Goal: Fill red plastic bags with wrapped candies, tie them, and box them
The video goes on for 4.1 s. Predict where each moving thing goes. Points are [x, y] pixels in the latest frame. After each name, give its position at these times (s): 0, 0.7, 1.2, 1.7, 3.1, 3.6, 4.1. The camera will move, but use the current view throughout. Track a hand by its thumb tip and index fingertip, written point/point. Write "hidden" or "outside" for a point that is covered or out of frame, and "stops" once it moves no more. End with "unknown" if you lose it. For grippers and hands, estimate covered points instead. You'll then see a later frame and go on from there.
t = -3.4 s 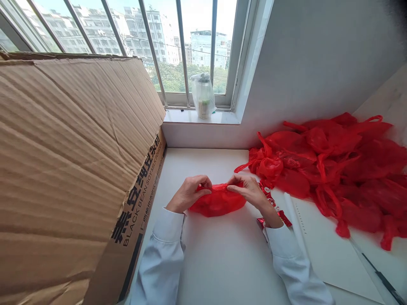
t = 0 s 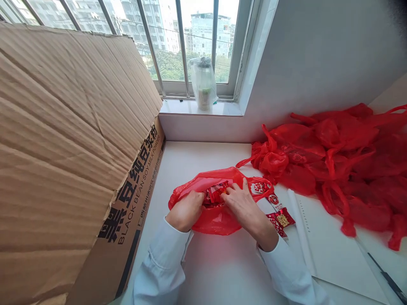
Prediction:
right hand: [229, 201]/[223, 201] [228, 192]/[227, 188] [223, 200]/[217, 194] [228, 200]/[220, 193] [287, 191]/[275, 189] [297, 219]/[292, 220] [291, 222]/[279, 209]

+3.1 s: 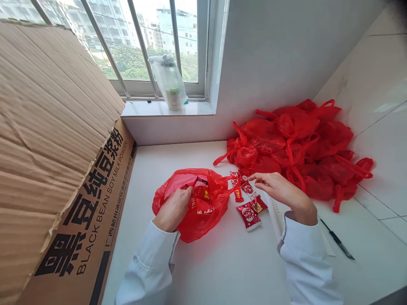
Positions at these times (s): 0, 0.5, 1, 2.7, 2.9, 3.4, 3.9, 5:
red plastic bag of candies: [193, 203] [192, 203] [191, 204] [193, 211] [193, 212] [196, 225] [195, 219] [191, 206]
left hand: [184, 198]/[191, 203] [191, 213]/[191, 218] [183, 219]/[196, 230] [155, 238]/[177, 211] [152, 257]/[173, 212] [149, 279]/[173, 232] [141, 221]/[144, 232] [159, 187]/[132, 163]
right hand: [256, 183]/[247, 183] [267, 206]/[264, 209] [263, 210]/[253, 200] [215, 186]/[210, 179] [228, 186]/[225, 169] [263, 207]/[248, 199] [275, 205]/[270, 203] [232, 157]/[221, 150]

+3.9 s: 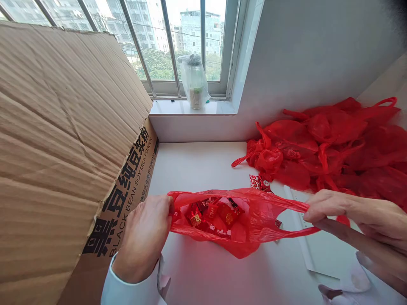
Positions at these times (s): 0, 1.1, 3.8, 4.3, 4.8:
red plastic bag of candies: [219, 220] [219, 207] hidden hidden [218, 218]
left hand: [166, 214]/[168, 225] [189, 184]/[166, 158] unknown
right hand: [319, 218]/[311, 215] [268, 159]/[256, 150] unknown

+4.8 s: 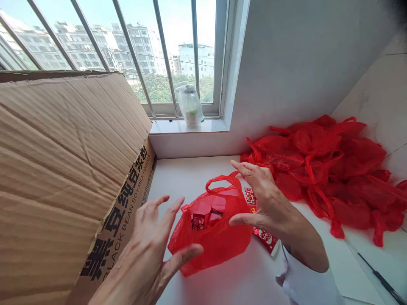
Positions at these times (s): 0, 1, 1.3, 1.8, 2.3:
red plastic bag of candies: [213, 230] [214, 236] [210, 236] [204, 232] [216, 228]
left hand: [196, 245]/[184, 202] [216, 209]/[215, 229] [207, 198]/[200, 233] [217, 217]/[219, 207] [197, 200]/[208, 201]
right hand: [227, 216]/[233, 163] [222, 197]/[212, 192] [215, 198]/[211, 184] [220, 249]/[219, 244] [211, 202]/[195, 193]

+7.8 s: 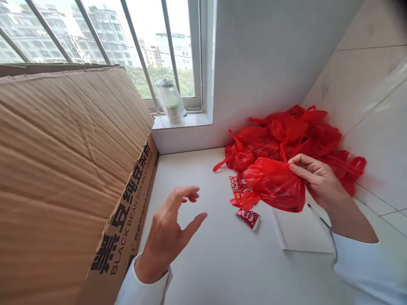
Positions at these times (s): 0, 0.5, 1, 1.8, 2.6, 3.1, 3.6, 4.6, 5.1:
red plastic bag of candies: [275, 184] [201, 202] [199, 199] [198, 197] [194, 197] [193, 191] [189, 197] [191, 205] [200, 202]
left hand: [200, 212]/[197, 190] [193, 194]/[183, 185] [193, 188]/[189, 182] [194, 188]/[192, 193] [184, 189]/[189, 184] [168, 173]/[166, 175] [165, 174]/[162, 172] [175, 199]/[185, 198] unknown
right hand: [289, 166]/[290, 168] [214, 180]/[211, 179] [193, 199]/[196, 186] [205, 184]/[204, 187] [206, 188]/[199, 179] [221, 176]/[216, 167] [208, 188]/[200, 192] [213, 208]/[213, 202] [215, 212]/[207, 198]

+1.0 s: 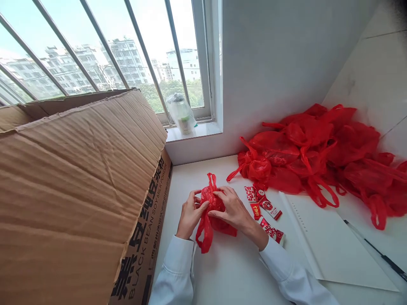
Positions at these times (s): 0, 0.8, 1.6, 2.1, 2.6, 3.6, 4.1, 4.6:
red plastic bag of candies: [215, 212] [215, 210] [211, 211] [209, 205] [206, 212] [208, 220] [217, 216] [217, 224]
left hand: [209, 200]/[204, 193] [209, 200]/[208, 206] [200, 202]/[204, 197] [184, 187]/[181, 188] [181, 191]/[178, 188] [192, 217]/[202, 215] unknown
right hand: [209, 212]/[211, 198] [220, 195]/[220, 199] [222, 201]/[214, 191] [238, 188]/[232, 178] [225, 201]/[216, 205] [231, 223]/[230, 216] [233, 228]/[224, 212] [244, 233]/[235, 220]

